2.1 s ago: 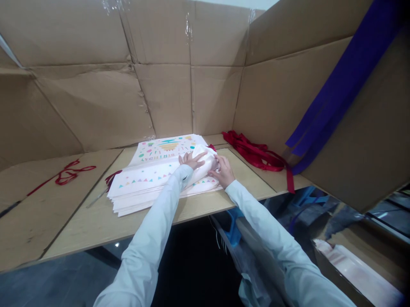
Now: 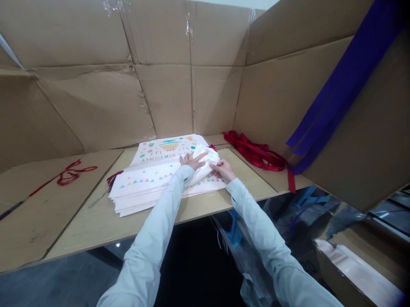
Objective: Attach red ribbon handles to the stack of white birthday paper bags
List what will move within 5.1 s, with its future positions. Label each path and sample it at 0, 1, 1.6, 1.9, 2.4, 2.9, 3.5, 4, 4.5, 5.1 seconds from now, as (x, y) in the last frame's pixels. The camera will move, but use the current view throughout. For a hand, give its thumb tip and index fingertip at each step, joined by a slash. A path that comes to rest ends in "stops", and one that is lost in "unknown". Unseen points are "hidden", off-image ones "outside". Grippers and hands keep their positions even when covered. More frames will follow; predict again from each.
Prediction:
left hand: (206, 161)/(205, 153) (206, 161)/(205, 154) (207, 161)/(206, 164) (208, 161)/(205, 164) (208, 162)/(205, 165) (208, 162)/(205, 165) (210, 163)/(205, 166) (209, 160)/(205, 163) (208, 165)/(205, 165) (208, 165)/(205, 167)

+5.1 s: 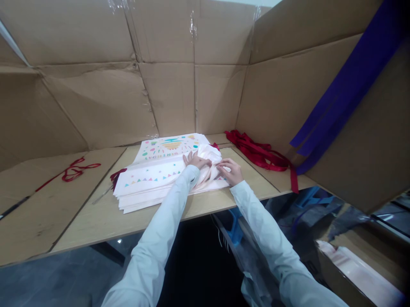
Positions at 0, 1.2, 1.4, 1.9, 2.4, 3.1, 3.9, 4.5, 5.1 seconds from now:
left hand: (211, 163)/(207, 165) (221, 168)/(215, 158) (218, 166)/(213, 161) (213, 159)/(213, 160) (211, 157)/(210, 148) (210, 160)/(209, 156) (211, 168)/(213, 164) (210, 165)/(215, 158) (210, 166)/(215, 158)
right hand: (217, 166)/(217, 167) (231, 157)/(226, 162) (229, 157)/(226, 162) (220, 161)/(218, 160) (218, 161)/(219, 158) (213, 152)/(214, 151) (223, 167)/(219, 159) (222, 163)/(220, 158) (221, 159)/(220, 156)

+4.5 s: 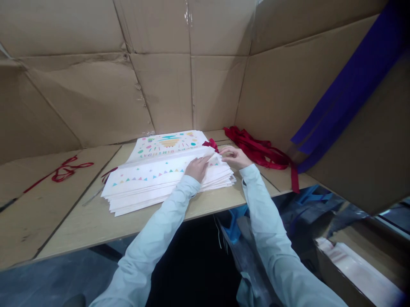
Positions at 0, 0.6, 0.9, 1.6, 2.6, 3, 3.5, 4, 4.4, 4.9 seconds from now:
left hand: (207, 164)/(212, 156) (206, 165)/(212, 157) (202, 161)/(209, 156) (215, 170)/(209, 165) (212, 165)/(209, 158) (210, 165)/(209, 159) (210, 164)/(208, 161) (217, 169)/(212, 162) (212, 165)/(210, 160) (209, 164)/(209, 157)

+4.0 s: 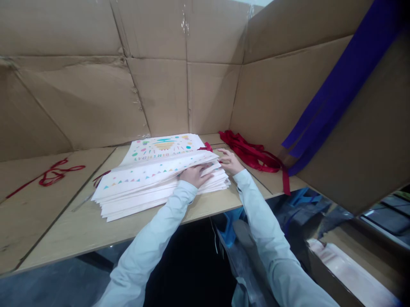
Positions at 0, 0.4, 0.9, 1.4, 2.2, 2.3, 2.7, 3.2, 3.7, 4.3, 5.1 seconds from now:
left hand: (212, 172)/(207, 166) (208, 168)/(205, 163) (205, 167)/(204, 160) (206, 178)/(205, 175) (215, 171)/(213, 167) (213, 169)/(213, 168) (210, 164)/(208, 165) (213, 167)/(210, 160) (213, 168)/(208, 163) (215, 173)/(209, 163) (213, 168)/(210, 165)
right hand: (217, 165)/(217, 162) (218, 171)/(216, 163) (220, 166)/(217, 159) (218, 173)/(215, 167) (216, 165)/(218, 165) (217, 163)/(218, 164) (220, 173)/(217, 166) (216, 167)/(217, 165) (222, 168)/(222, 165) (220, 172)/(216, 166) (221, 172)/(220, 166)

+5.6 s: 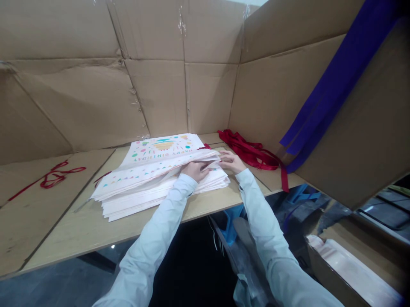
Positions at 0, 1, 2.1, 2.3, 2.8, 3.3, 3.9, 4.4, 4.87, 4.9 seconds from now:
left hand: (212, 169)/(211, 162) (209, 166)/(207, 164) (213, 176)/(211, 167) (214, 175)/(212, 165) (207, 169)/(205, 169) (210, 175)/(210, 167) (211, 170)/(203, 170) (212, 172)/(207, 167) (208, 166)/(205, 156) (209, 166)/(205, 156)
right hand: (219, 165)/(218, 161) (217, 175)/(214, 165) (214, 170)/(214, 168) (214, 169)/(214, 167) (218, 169)/(217, 165) (216, 168)/(216, 164) (217, 174)/(216, 165) (215, 165)/(214, 162) stops

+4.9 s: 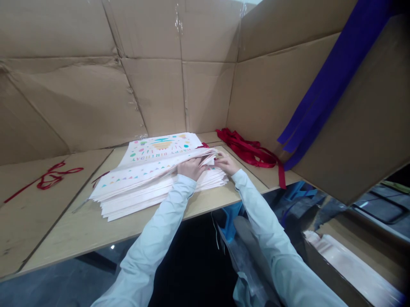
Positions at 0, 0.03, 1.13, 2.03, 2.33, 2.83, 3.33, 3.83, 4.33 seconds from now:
left hand: (207, 165)/(203, 155) (207, 165)/(204, 155) (204, 164)/(204, 158) (206, 164)/(208, 157) (215, 175)/(212, 162) (209, 167)/(211, 159) (213, 172)/(212, 162) (213, 174)/(212, 165) (209, 168)/(211, 159)
right hand: (214, 163)/(214, 165) (213, 165)/(213, 166) (216, 167)/(210, 160) (218, 172)/(215, 163) (214, 169)/(213, 164) (218, 174)/(213, 165) (218, 164)/(217, 162) (215, 170)/(216, 165) (219, 176)/(214, 166)

